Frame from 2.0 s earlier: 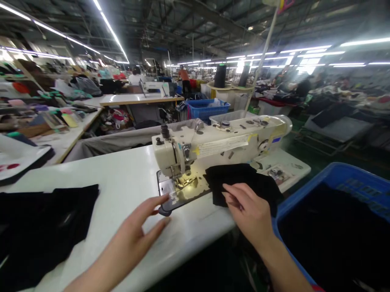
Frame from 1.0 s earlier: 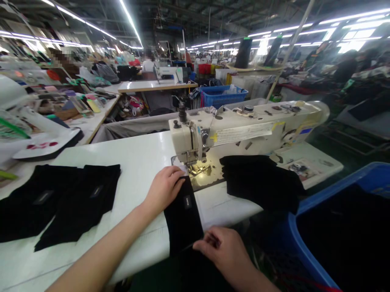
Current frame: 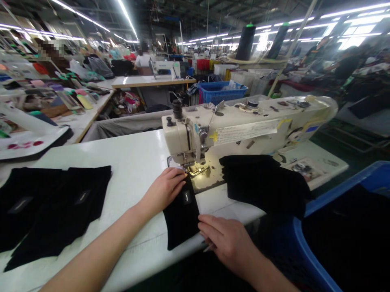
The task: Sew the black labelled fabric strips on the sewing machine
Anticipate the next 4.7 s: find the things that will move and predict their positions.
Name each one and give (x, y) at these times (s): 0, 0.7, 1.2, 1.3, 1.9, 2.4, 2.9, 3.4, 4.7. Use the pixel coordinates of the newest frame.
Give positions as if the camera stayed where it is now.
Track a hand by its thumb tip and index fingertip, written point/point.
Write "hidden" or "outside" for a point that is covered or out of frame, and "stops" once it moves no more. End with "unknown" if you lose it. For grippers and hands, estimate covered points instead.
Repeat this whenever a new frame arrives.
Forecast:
black labelled fabric strip: (182, 214) (182, 213) (182, 212) (182, 212) (180, 205) (178, 183) (176, 178) (174, 173) (168, 159)
small thread snips: (208, 247) (206, 244) (206, 247) (205, 246) (203, 234) (199, 222) (197, 213) (195, 204) (197, 212)
left hand: (184, 181)/(191, 178) (183, 182)/(189, 176) (183, 181)/(188, 176) (183, 181)/(188, 175) (181, 177)/(187, 171) (185, 221)/(194, 211) (184, 215)/(192, 204) (184, 206)/(191, 197) (181, 184)/(186, 180)
right hand: (207, 233)/(198, 230) (205, 233)/(197, 229) (206, 235)/(197, 227) (206, 235)/(197, 227) (204, 227)/(195, 220) (200, 216)/(193, 209) (200, 208)/(192, 200) (199, 200)/(193, 195) (201, 206)/(195, 202)

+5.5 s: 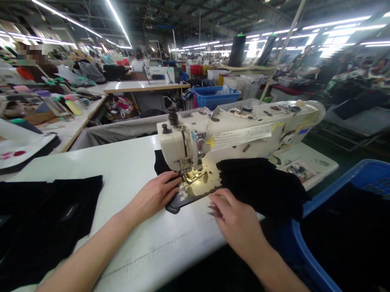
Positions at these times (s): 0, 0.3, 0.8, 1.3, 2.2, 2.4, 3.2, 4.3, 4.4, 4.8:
black labelled fabric strip: (162, 164) (160, 163) (149, 170) (122, 192) stops
black labelled fabric strip: hidden (252, 179) (259, 195) (193, 235) (187, 205) (198, 223) (169, 241) (177, 228) (177, 227) (179, 224)
small thread snips: (214, 211) (245, 196) (301, 206) (217, 215) (223, 247) (242, 219) (208, 253) (210, 267) (210, 266) (211, 261)
left hand: (177, 188)/(183, 181) (178, 188)/(182, 180) (166, 195)/(167, 189) (194, 206)/(194, 203) (159, 192)/(157, 193) (166, 257)/(163, 246) (178, 190)/(177, 187) (178, 182)/(180, 183) stops
right hand: (219, 209)/(209, 200) (240, 195)/(240, 190) (275, 187)/(270, 182) (198, 218)/(197, 220) (216, 225)/(206, 238) (224, 221)/(224, 227) (185, 266)/(191, 265) (205, 250)/(197, 245) (204, 248)/(198, 244) (204, 245)/(197, 241)

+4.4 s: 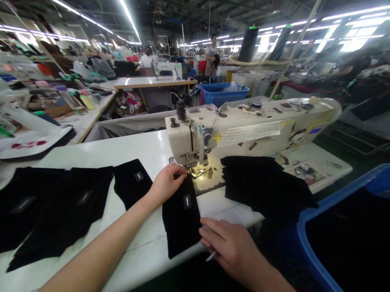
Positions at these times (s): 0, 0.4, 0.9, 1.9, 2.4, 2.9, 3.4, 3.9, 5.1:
black labelled fabric strip: (182, 217) (183, 215) (183, 213) (183, 209) (181, 199) (179, 180) (177, 174) (174, 168) (167, 156)
small thread snips: (212, 255) (213, 251) (211, 251) (208, 247) (206, 230) (201, 215) (198, 206) (194, 197) (198, 216)
left hand: (184, 175)/(185, 176) (183, 174)/(185, 175) (183, 174)/(185, 175) (183, 170)/(184, 172) (179, 165)/(181, 165) (186, 219)/(198, 209) (186, 208)/(194, 199) (185, 198)/(192, 190) (184, 182)/(188, 175)
right hand: (207, 238)/(200, 235) (207, 236)/(200, 232) (207, 235)/(200, 231) (206, 233)/(200, 229) (204, 220)/(198, 218) (201, 210)/(196, 206) (201, 202)/(197, 200) (198, 191)/(196, 191) (202, 210)/(195, 200)

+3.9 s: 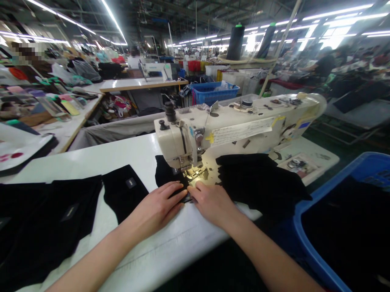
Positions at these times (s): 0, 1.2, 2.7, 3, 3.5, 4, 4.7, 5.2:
black labelled fabric strip: (168, 173) (160, 160) (140, 173) stops
black labelled fabric strip: hidden hidden (249, 217) (216, 253) (185, 239) (183, 232) (181, 230) (179, 221)
small thread snips: (191, 201) (196, 220) (317, 197) (242, 226) (218, 245) (216, 253) (216, 274) (211, 258)
left hand: (182, 203)/(188, 193) (179, 186)/(184, 178) (183, 231)/(176, 189) (218, 246)/(209, 198) (183, 199)/(183, 196) (186, 183)/(185, 187) (183, 189)/(187, 186) (181, 185)/(186, 181)
right hand: (194, 195)/(192, 194) (200, 214)/(192, 204) (279, 179)/(278, 171) (217, 222)/(218, 214) (198, 250)/(204, 260) (194, 246)/(201, 277) (211, 252)/(199, 243) (209, 240)/(197, 237)

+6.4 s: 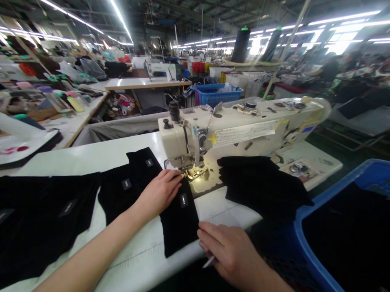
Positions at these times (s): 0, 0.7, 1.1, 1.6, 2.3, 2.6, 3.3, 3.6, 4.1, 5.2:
black labelled fabric strip: (180, 217) (178, 213) (177, 205) (175, 183) (172, 173) (170, 169) (163, 161) (163, 160) (163, 160) (164, 190)
small thread snips: (210, 260) (204, 250) (201, 236) (197, 221) (192, 203) (190, 199) (191, 211) (192, 212) (191, 212) (203, 212)
left hand: (181, 184)/(186, 177) (180, 180)/(184, 175) (178, 178)/(182, 173) (182, 222)/(192, 211) (181, 204)/(188, 195) (180, 198)/(186, 191) (178, 184)/(184, 179) (178, 184)/(184, 177) (178, 184)/(185, 179) (171, 225)/(179, 210)
right hand: (209, 243)/(198, 238) (206, 241)/(196, 236) (203, 230)/(195, 226) (197, 214)/(193, 210) (195, 198)/(192, 197) (193, 193)/(191, 192) (195, 204)/(189, 200) (196, 207)/(189, 200) (196, 207)/(190, 201) (202, 210)/(197, 209)

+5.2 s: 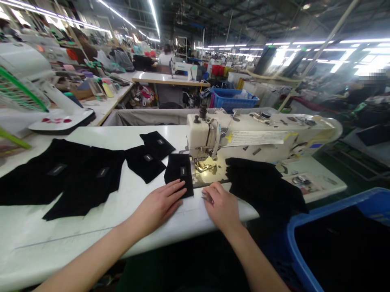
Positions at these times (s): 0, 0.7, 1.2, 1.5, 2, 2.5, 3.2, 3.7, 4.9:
black labelled fabric strip: (179, 173) (180, 189) (169, 171) (154, 143) (157, 148) (142, 169) (107, 167) (98, 190) (111, 170)
small thread snips: (207, 197) (198, 193) (188, 182) (168, 145) (170, 146) (158, 166) (129, 179) (113, 197) hidden
left hand: (182, 200)/(188, 192) (176, 177)/(180, 174) (159, 145)/(158, 146) (150, 127)/(147, 125) (151, 133)/(149, 131) (136, 145)/(136, 143) (108, 137)/(114, 133) (108, 164)/(116, 154) (98, 179)/(73, 177)
right hand: (207, 196)/(203, 194) (193, 194)/(197, 203) (181, 182)/(181, 185) (162, 147)/(165, 147) (163, 149)/(169, 146) (149, 170)/(155, 167) (113, 185)/(118, 184) (98, 208)/(107, 200) unknown

